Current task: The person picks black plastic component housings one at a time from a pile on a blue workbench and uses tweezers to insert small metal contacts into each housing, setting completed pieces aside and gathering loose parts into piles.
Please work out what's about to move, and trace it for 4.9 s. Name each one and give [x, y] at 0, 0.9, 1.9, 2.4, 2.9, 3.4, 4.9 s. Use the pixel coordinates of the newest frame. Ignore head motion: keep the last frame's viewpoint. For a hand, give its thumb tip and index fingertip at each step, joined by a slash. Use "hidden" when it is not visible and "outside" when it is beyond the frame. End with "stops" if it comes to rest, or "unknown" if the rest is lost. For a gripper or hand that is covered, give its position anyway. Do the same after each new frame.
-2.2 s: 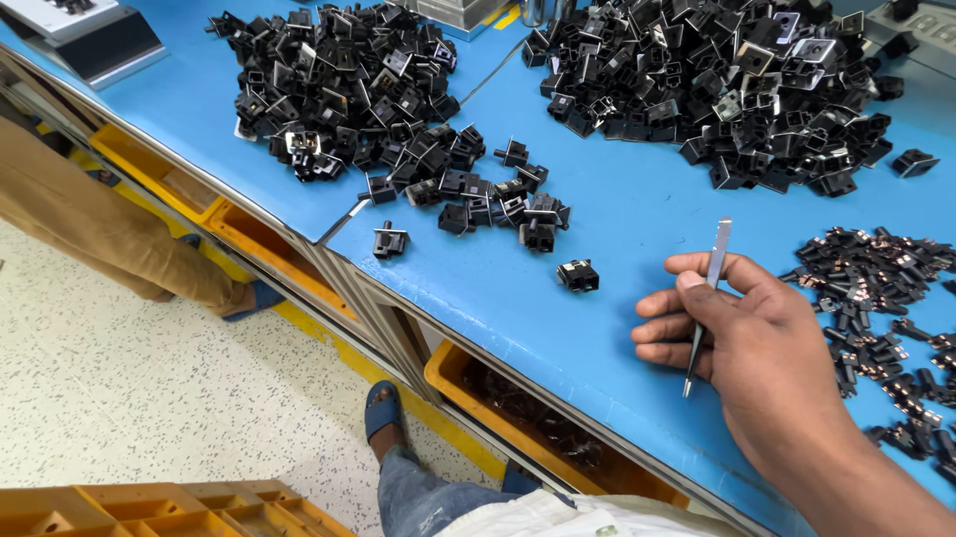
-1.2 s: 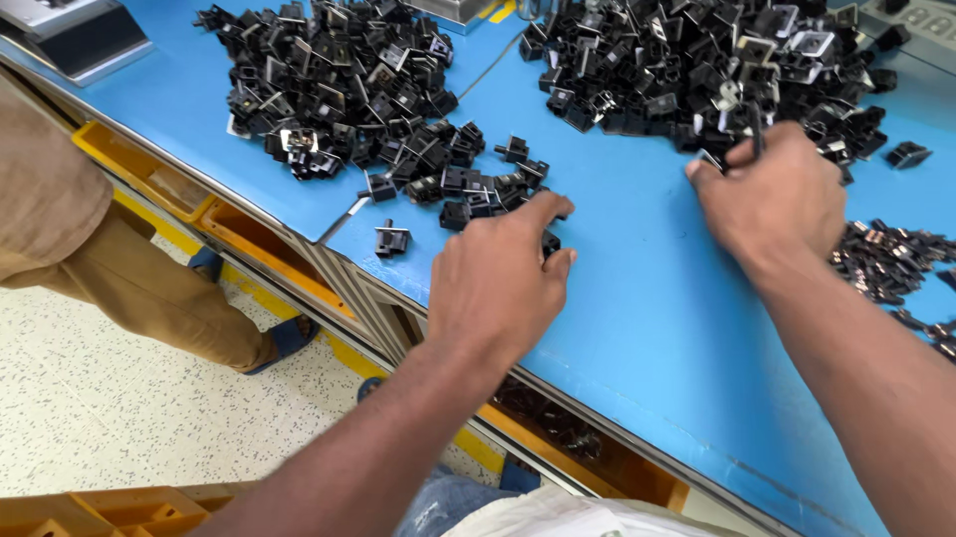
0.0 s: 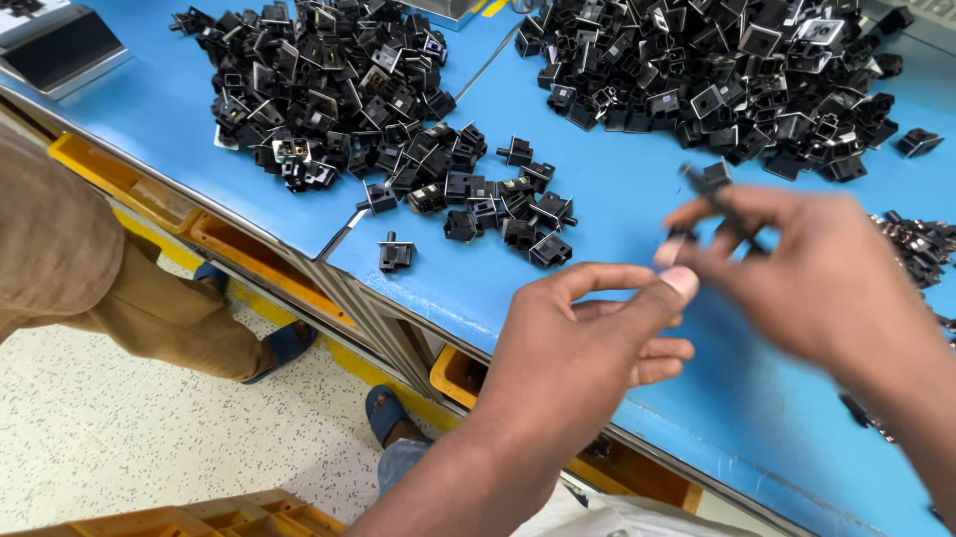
metal tweezers: [727, 213] [865, 176] [853, 163] [875, 114] [898, 74] [755, 205] [850, 147]
black plastic housing: [681, 239] [671, 242] [747, 201] [761, 208] [690, 187] [636, 172] [636, 172]
black plastic housing: hidden hidden hidden hidden hidden [699, 199] [770, 162]
small black and copper contact: hidden [794, 211] [741, 206] [774, 209] hidden hidden hidden
left hand: [676, 268]/[661, 291] [701, 232]/[679, 251] [769, 214]/[741, 228] [783, 227]/[756, 233] [693, 220]/[674, 235] [719, 204]/[683, 205] [766, 207]/[757, 226]
right hand: [698, 260]/[701, 235] [803, 209]/[829, 188] [793, 188]/[781, 178] [891, 109]/[877, 94] [853, 71]/[843, 61] [723, 261]/[727, 243] [845, 118]/[803, 116]

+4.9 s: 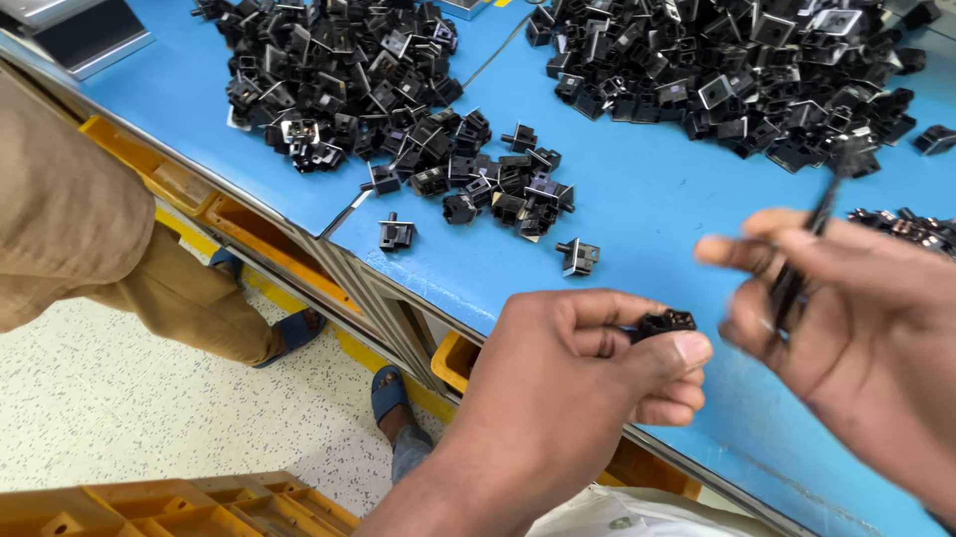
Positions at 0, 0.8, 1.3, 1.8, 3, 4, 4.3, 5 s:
metal tweezers: [804, 254] [787, 217] [775, 129] [822, 268] [905, 230] [744, 212] [790, 141] [941, 321]
black plastic housing: [663, 325] [664, 345] [645, 257] stops
black plastic housing: hidden hidden hidden [656, 306] [686, 327] [691, 343] [599, 251] [618, 192]
left hand: [695, 330]/[693, 339] [691, 347]/[690, 356] [616, 267]/[567, 210] [700, 319]/[693, 311] [724, 349]/[696, 348] [713, 347]/[702, 360] [646, 272]/[583, 220] [721, 318]/[721, 355]
right hand: [799, 222]/[756, 212] [767, 232]/[756, 221] [755, 171]/[792, 144] [789, 317]/[781, 318] [800, 277]/[806, 291] [704, 255]/[688, 250] [750, 158]/[775, 152] [837, 368]/[846, 376]

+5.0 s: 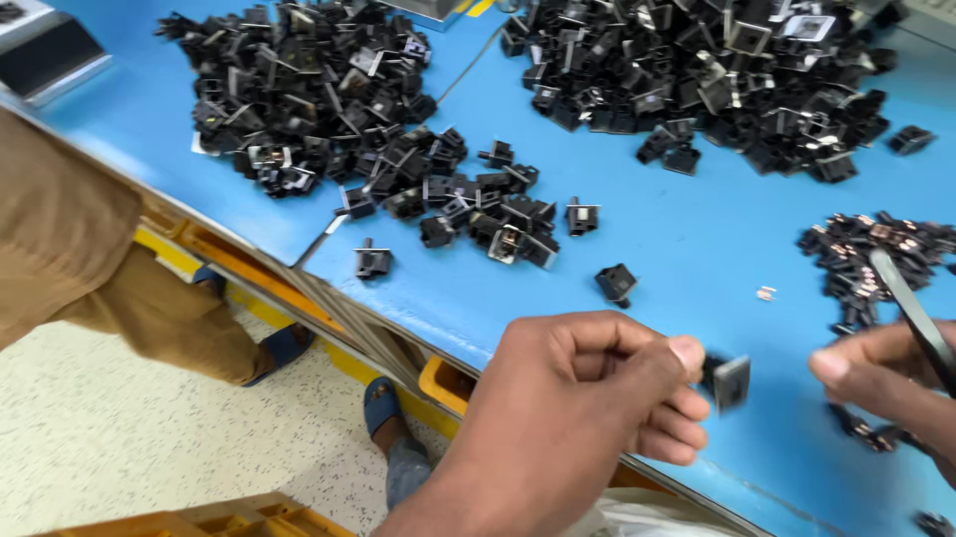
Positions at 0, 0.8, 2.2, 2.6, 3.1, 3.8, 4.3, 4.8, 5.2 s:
metal tweezers: [919, 321] [939, 364] [930, 238] [920, 216] [753, 300] [775, 265] [779, 307] [735, 298] [768, 312]
black plastic housing: [726, 380] [749, 367] [729, 329] [751, 331] [641, 332] [658, 300] [681, 339] [645, 312] [662, 310]
small black and copper contact: hidden [815, 363] [732, 320] [761, 324] hidden hidden hidden hidden hidden
left hand: [696, 344]/[699, 378] [766, 409]/[737, 368] [761, 359]/[744, 321] [748, 377]/[735, 343] [666, 321]/[640, 324] [671, 327]/[663, 299] [673, 364]/[634, 324] [648, 331]/[632, 330] [636, 340]/[652, 344]
right hand: [819, 371]/[829, 377] [839, 396]/[854, 385] [883, 206]/[854, 191] [872, 225]/[867, 201] [739, 312]/[719, 304] [718, 306]/[712, 282] [716, 325]/[701, 337] [692, 321]/[686, 331] [708, 329]/[702, 318]

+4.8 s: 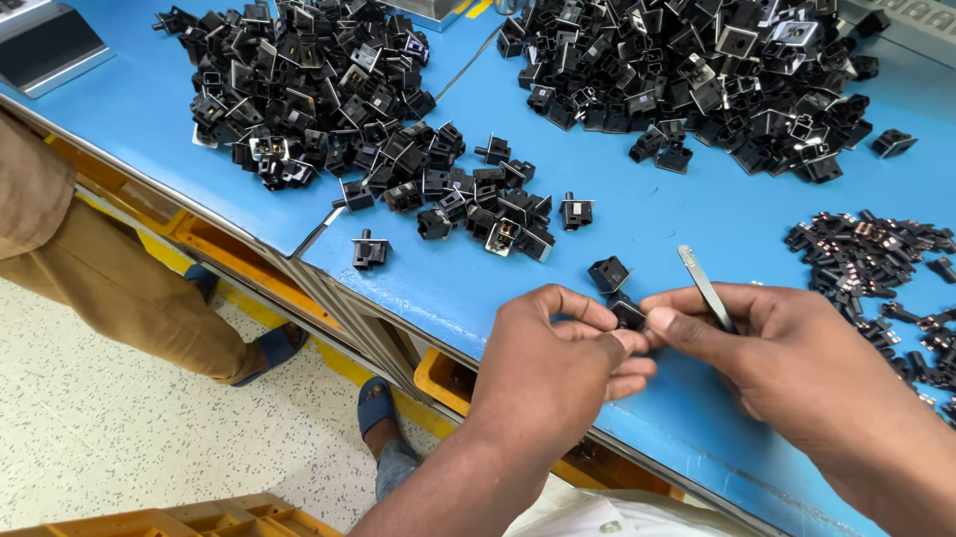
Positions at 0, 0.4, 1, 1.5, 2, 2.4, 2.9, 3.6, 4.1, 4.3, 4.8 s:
metal tweezers: [713, 298] [744, 312] [703, 308] [679, 257] [765, 278] outside outside [937, 387] [882, 304] [868, 245] [827, 206]
black plastic housing: [627, 312] [644, 309] [606, 295] [586, 272] hidden hidden hidden hidden hidden hidden hidden
black plastic housing: [674, 158] [674, 158] [674, 158] [674, 158] [674, 158] [674, 158] [674, 158] [688, 312] [711, 301] [686, 299] [693, 300]
small black and copper contact: hidden hidden hidden hidden hidden [898, 528] [892, 520] [807, 358] [733, 315] [697, 294] [707, 297]
left hand: [627, 329]/[612, 328] [616, 337]/[631, 341] [645, 342]/[655, 372] [585, 304]/[601, 310] [585, 277]/[594, 282] [791, 345]/[786, 329] [746, 252]/[768, 220] [702, 311]/[690, 276] [705, 325]/[687, 318] [717, 310]/[699, 305] [701, 336]/[693, 326]
right hand: [671, 320]/[666, 330] [687, 328]/[682, 317] [648, 339]/[656, 335] [649, 275]/[629, 264] [741, 313]/[723, 286] outside [891, 531]/[919, 515] [849, 352]/[830, 360] [757, 291]/[767, 283] [751, 245]/[723, 240] [874, 133]/[861, 115]

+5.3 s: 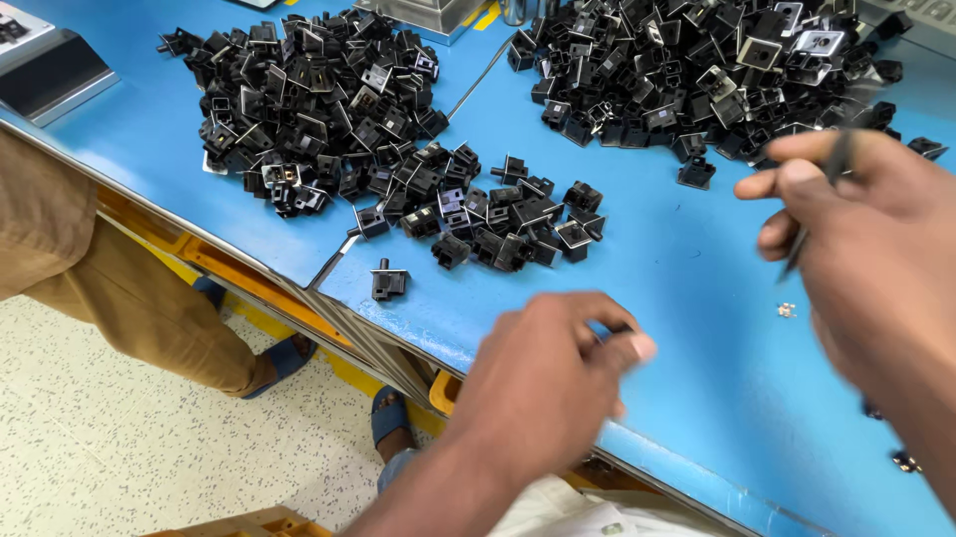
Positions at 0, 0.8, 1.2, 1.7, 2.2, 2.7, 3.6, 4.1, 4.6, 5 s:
metal tweezers: [814, 209] outside [905, 344] [899, 274] [813, 296] [877, 309] [735, 328] [918, 411] outside [870, 336]
black plastic housing: [663, 309] [585, 273] stops
black plastic housing: [695, 175] [688, 380] [669, 390] [706, 391] [677, 374] [714, 392] [594, 324] stops
black plastic housing: hidden hidden hidden hidden hidden hidden [654, 364] [739, 430] [742, 413] [748, 400]
small black and copper contact: hidden hidden [820, 351] [783, 304] [688, 352] hidden hidden hidden hidden hidden
small black and copper contact: hidden hidden hidden hidden hidden hidden hidden [828, 408] [823, 378] [800, 380]
left hand: [652, 340]/[638, 343] [684, 385]/[672, 403] [691, 408]/[669, 404] [741, 411]/[699, 402] [715, 387]/[677, 390] [726, 395]/[709, 381] [682, 382]/[690, 339] [770, 423]/[723, 446] [789, 458]/[749, 437] [795, 437]/[767, 412]
right hand: [787, 174]/[774, 163] [873, 374]/[863, 342] [822, 367]/[830, 336] [803, 306]/[786, 288] [810, 221]/[779, 210] [742, 229]/[734, 207] [703, 347]/[724, 385] [849, 440]/[858, 409] [857, 396]/[862, 392] [777, 366]/[786, 375]

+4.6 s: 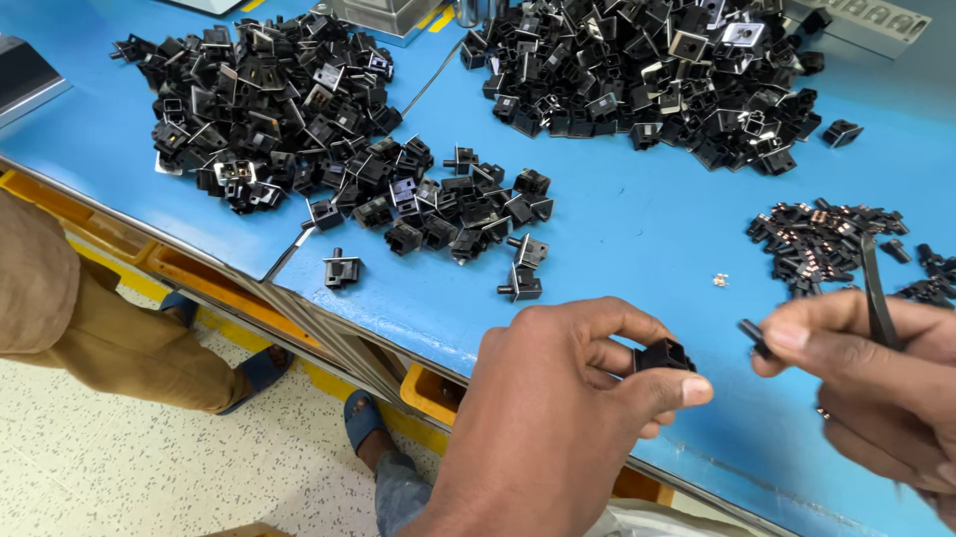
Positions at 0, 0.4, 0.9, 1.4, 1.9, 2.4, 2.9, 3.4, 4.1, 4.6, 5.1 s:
metal tweezers: [881, 313] [781, 289] [826, 248] [693, 216] [670, 128] [859, 350] [877, 283] [815, 218] [849, 127] [748, 306] [902, 293]
black plastic housing: [663, 359] [667, 347] [663, 336] [635, 345] [554, 247] stops
black plastic housing: hidden hidden hidden hidden hidden [667, 359] [684, 336] [677, 340] [557, 306] [535, 276] [535, 276]
small black and copper contact: [756, 339] [727, 336] [672, 332] hidden hidden hidden hidden hidden hidden hidden hidden
small black and copper contact: hidden hidden [761, 355] [761, 355] [761, 355] [764, 357] [693, 299] [686, 330] hidden hidden hidden
left hand: [698, 391]/[671, 382] [702, 371]/[685, 357] [705, 363]/[663, 338] [656, 353]/[653, 353] [553, 286]/[523, 237] [697, 390]/[653, 387] [722, 366]/[665, 381] [727, 372]/[663, 371] [587, 330]/[550, 306] [691, 367]/[660, 314] [691, 384]/[646, 387]
right hand: [783, 351]/[791, 350] [703, 323]/[715, 333] [821, 227]/[806, 211] [656, 228]/[643, 217] [641, 150]/[671, 150] [762, 365]/[768, 341] [754, 301]/[744, 283] [848, 186]/[830, 185] [786, 179]/[816, 149] [741, 326]/[738, 322] [837, 324]/[812, 302]

